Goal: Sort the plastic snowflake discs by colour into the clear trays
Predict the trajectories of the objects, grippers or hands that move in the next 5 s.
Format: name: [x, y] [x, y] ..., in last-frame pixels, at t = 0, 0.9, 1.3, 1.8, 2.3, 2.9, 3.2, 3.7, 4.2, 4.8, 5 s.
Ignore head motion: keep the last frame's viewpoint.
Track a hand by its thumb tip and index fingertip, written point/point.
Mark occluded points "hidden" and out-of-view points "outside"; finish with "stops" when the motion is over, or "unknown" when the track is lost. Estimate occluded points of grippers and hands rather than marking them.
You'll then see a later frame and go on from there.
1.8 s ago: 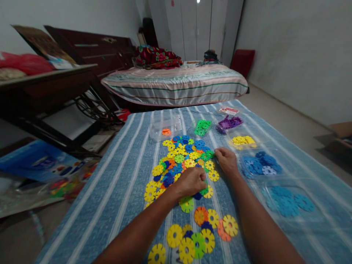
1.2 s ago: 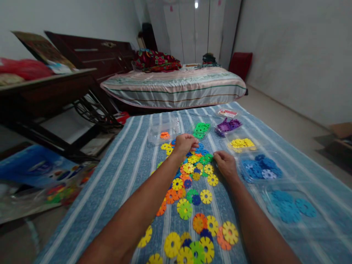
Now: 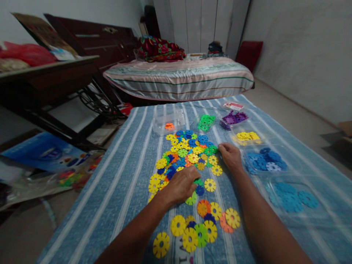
green snowflake disc: [199, 183] [199, 187] [199, 178] [202, 126] hidden hidden hidden hidden hidden hidden hidden
left hand: [194, 185]/[198, 184] [197, 191]/[197, 186] [201, 176]/[198, 176] [203, 131]/[201, 132] [183, 173]/[184, 166] [202, 204]/[202, 196] [209, 213]/[211, 207] [199, 204]/[200, 200] [203, 209]/[202, 202] stops

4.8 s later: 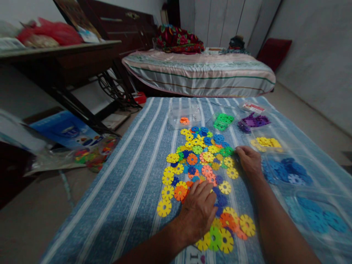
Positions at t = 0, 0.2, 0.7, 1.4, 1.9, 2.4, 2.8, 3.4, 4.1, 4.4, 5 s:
left hand: [216, 208]/[217, 201] [216, 208]/[217, 200] [216, 208]/[218, 201] [216, 207]/[218, 199] [218, 210]/[221, 203] [222, 213]/[225, 206] [225, 211]/[226, 206] [220, 205]/[219, 197] [228, 222]/[226, 198] [231, 230]/[228, 200] [235, 237]/[232, 206]

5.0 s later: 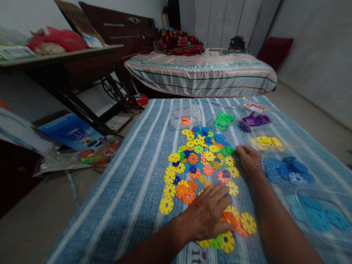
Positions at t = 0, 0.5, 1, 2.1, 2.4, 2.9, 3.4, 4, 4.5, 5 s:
left hand: [235, 233]/[232, 204] [238, 242]/[235, 207] [238, 239]/[232, 203] [219, 204]/[218, 197] [219, 204]/[218, 192] [216, 201]/[216, 189] [207, 193]/[215, 189] [204, 192]/[214, 190] [211, 197]/[213, 190] [206, 191]/[213, 190]

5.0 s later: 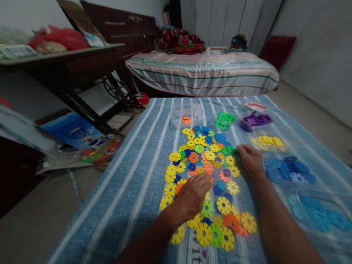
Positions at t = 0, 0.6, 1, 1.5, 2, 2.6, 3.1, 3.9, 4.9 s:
left hand: [206, 190]/[213, 189] [204, 189]/[213, 187] [201, 186]/[211, 185] [201, 183]/[203, 177] [200, 183]/[205, 180] [200, 183]/[207, 180] [200, 184]/[207, 180] [198, 184]/[207, 181] [198, 185]/[208, 184]

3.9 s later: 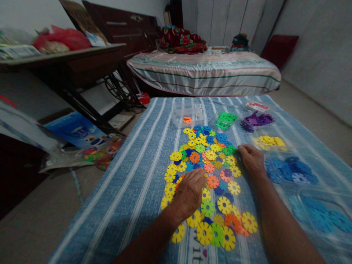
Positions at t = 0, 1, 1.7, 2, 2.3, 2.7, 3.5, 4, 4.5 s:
orange snowflake disc: [195, 157] [195, 157] [195, 157] [195, 157] [195, 157] [195, 157] [201, 163] [205, 165] [205, 165]
left hand: [199, 184]/[208, 181] [199, 185]/[209, 183] [200, 186]/[210, 183] [200, 186]/[210, 183] [202, 185]/[211, 185] [203, 179]/[202, 169] [206, 184]/[205, 174] [203, 178]/[203, 172] [187, 166]/[186, 158]

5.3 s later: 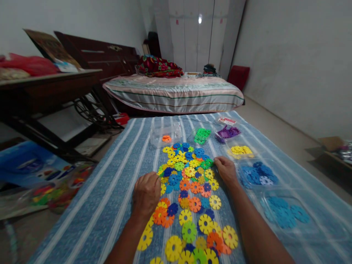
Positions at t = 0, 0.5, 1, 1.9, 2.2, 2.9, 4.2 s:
left hand: [158, 179]/[161, 180] [183, 152]/[183, 155] [178, 154]/[179, 156] [174, 185]/[177, 178] [182, 191]/[183, 184] [178, 195]/[177, 193] [186, 187]/[184, 176]

